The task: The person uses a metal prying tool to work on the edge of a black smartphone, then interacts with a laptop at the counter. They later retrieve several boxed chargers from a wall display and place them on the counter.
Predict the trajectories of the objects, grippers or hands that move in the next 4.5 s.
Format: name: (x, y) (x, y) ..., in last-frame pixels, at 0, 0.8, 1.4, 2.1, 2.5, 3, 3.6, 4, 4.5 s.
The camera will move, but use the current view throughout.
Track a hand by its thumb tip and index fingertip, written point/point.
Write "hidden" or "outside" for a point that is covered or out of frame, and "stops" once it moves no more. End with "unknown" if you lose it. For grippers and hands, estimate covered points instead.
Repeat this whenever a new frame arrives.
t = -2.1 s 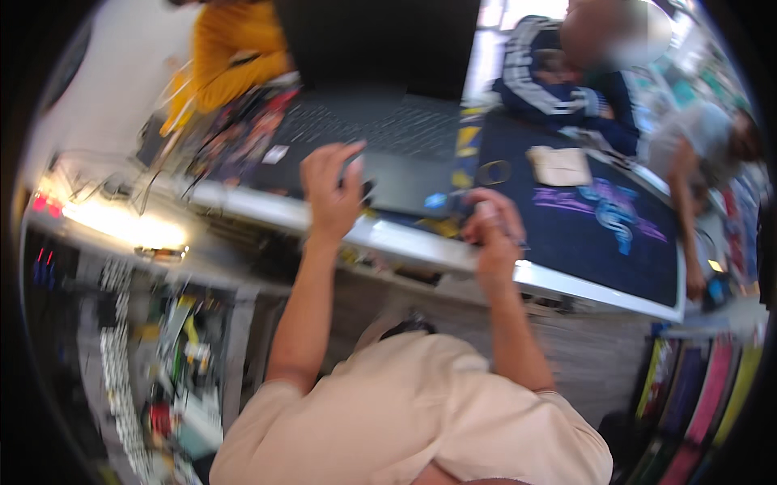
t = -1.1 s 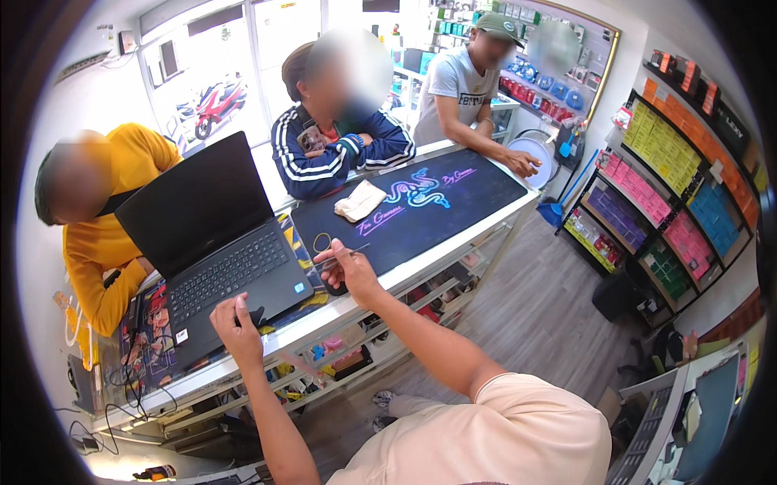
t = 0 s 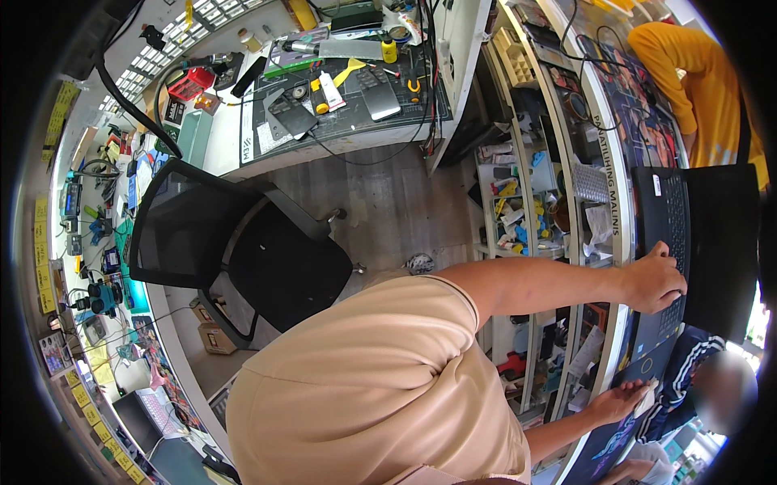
left hand: (673, 299)/(678, 298) (650, 318)/(659, 320) (622, 358)/(631, 356) (628, 351)/(635, 352) stops
right hand: (645, 392)/(648, 381) (639, 364)/(633, 356) (637, 364)/(630, 354) (639, 365)/(637, 348) (637, 362)/(638, 347) (638, 366)/(637, 349) (638, 370)/(640, 356) stops

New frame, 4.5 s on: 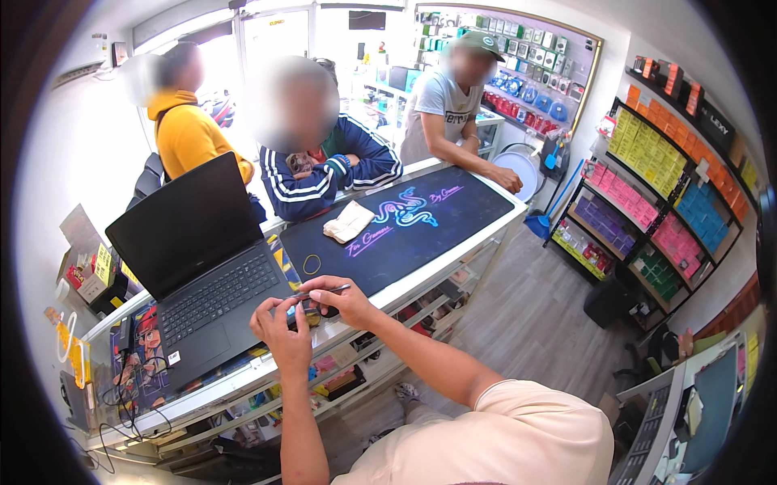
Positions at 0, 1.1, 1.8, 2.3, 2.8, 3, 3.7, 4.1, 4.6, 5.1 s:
right hand: (313, 293)/(302, 289) (313, 304)/(301, 295) (311, 301)/(301, 291) (309, 294)/(299, 288) (310, 295)/(296, 286) (312, 291)/(300, 286) (313, 286)/(305, 283) (324, 276)/(315, 275) (321, 279)/(316, 281) (324, 283)/(320, 289)

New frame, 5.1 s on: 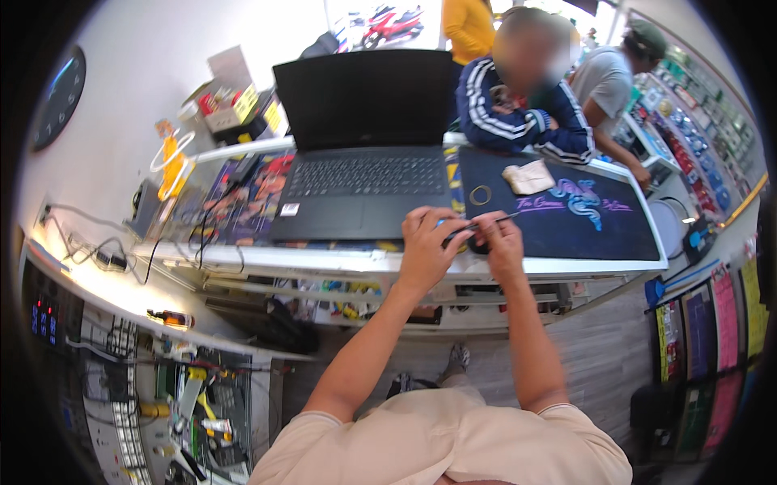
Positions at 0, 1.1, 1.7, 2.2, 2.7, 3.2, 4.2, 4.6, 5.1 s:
thin metal prying tool: (484, 223) (483, 220) hidden hidden (511, 211) (478, 211) hidden hidden hidden
left hand: (465, 236)/(463, 226) (457, 231)/(462, 221) (480, 235)/(472, 217) (473, 234)/(467, 221) (439, 221)/(437, 213) (410, 210)/(404, 208) (674, 327)/(683, 317) (666, 274)/(667, 288) (686, 223)/(684, 232)
right hand: (485, 218)/(477, 221) (485, 217)/(477, 214) (509, 212)/(507, 202) (496, 228)/(497, 213) (522, 230)/(516, 218) (487, 225)/(484, 210) (678, 317)/(663, 302) (675, 285)/(674, 270) (688, 265)/(685, 267)

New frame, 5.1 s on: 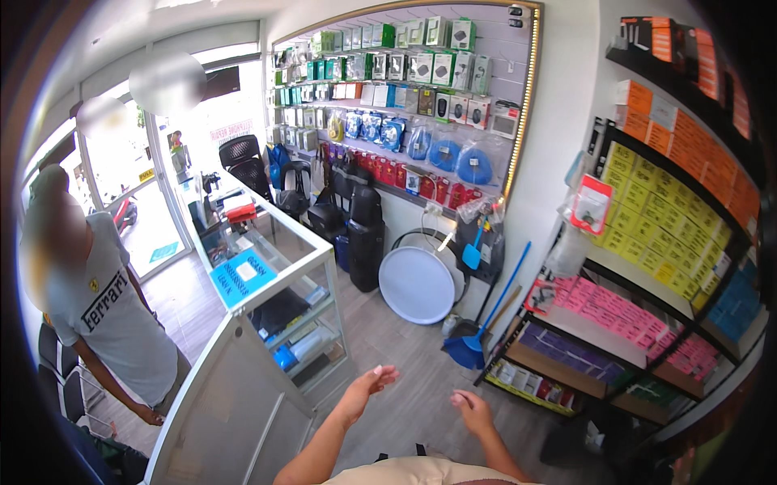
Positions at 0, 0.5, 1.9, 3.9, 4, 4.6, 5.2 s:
left hand: (377, 368)/(394, 370) (390, 249)/(394, 251) (291, 157)/(292, 157) (306, 77)/(308, 73) (308, 73)/(309, 69) (318, 62)/(320, 58) (333, 50)/(338, 46)
right hand: (454, 397)/(453, 392) (403, 249)/(395, 251) (311, 139)/(309, 138) (330, 47)/(321, 37) stops

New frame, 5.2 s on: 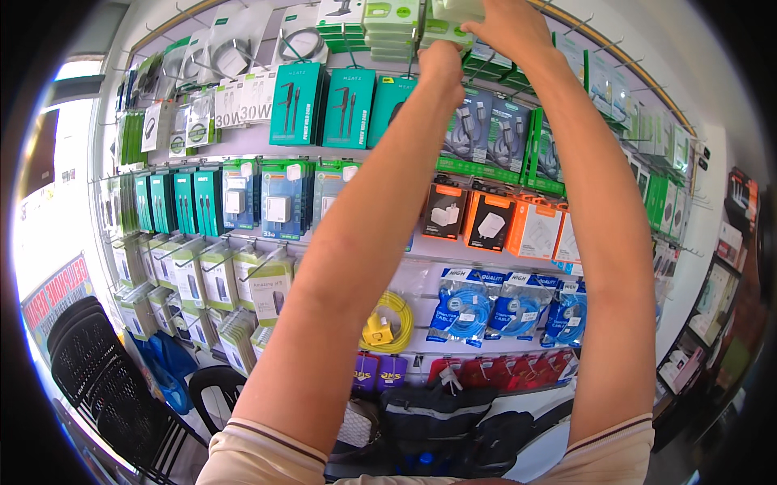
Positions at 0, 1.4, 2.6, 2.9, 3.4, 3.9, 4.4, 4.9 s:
left hand: (457, 44)/(449, 40) (471, 45)/(433, 44) (427, 472)/(470, 474) outside/(506, 477) (585, 425)/(586, 422) (613, 393)/(612, 384) (675, 302)/(679, 298) (694, 144)/(687, 124)
right hand: (465, 22)/outside (476, 22)/outside (478, 340)/(477, 315) (519, 447)/(513, 442) (589, 445)/(582, 442) (609, 412)/(602, 411) (615, 414)/(605, 413) (625, 414)/(616, 418)

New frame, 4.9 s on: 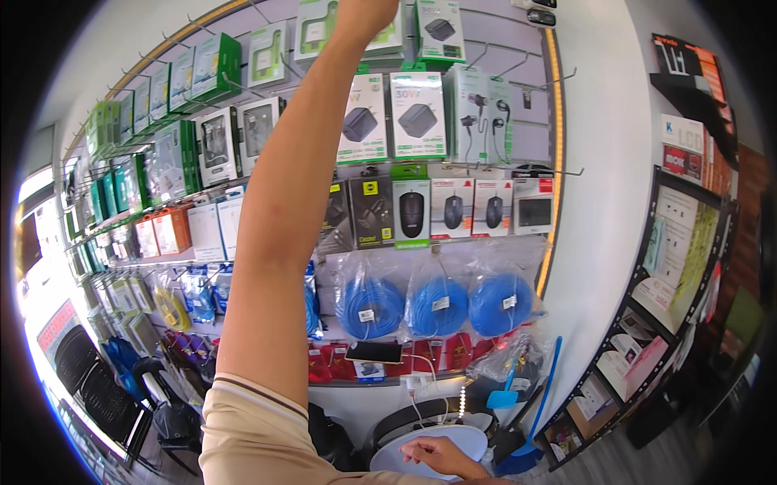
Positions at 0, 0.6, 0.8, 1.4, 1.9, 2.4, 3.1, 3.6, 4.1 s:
white and green Bavin fast charger box: (387, 30) (379, 18) outside (473, 200) (517, 406) (569, 411) (623, 393) (529, 358) (494, 378)
white and green Bavin fast charger box: hidden hidden (387, 37) (387, 37) (387, 37) (387, 37) (387, 37) (387, 37) (381, 21)
left hand: outside (402, 19)/(347, 3) outside (588, 57)/outside (505, 430)/(522, 369) (565, 415)/(578, 373) (620, 390)/(626, 360) (484, 192)/(469, 155) (384, 17)/(370, 43)
right hand: (408, 450)/(400, 450) (428, 436)/(421, 435) (425, 436)/(418, 435) (455, 398)/(447, 395) (529, 417)/(532, 399) (588, 416)/(586, 399) (626, 406)/(623, 393) (536, 376)/(532, 350) (497, 401)/(500, 375)

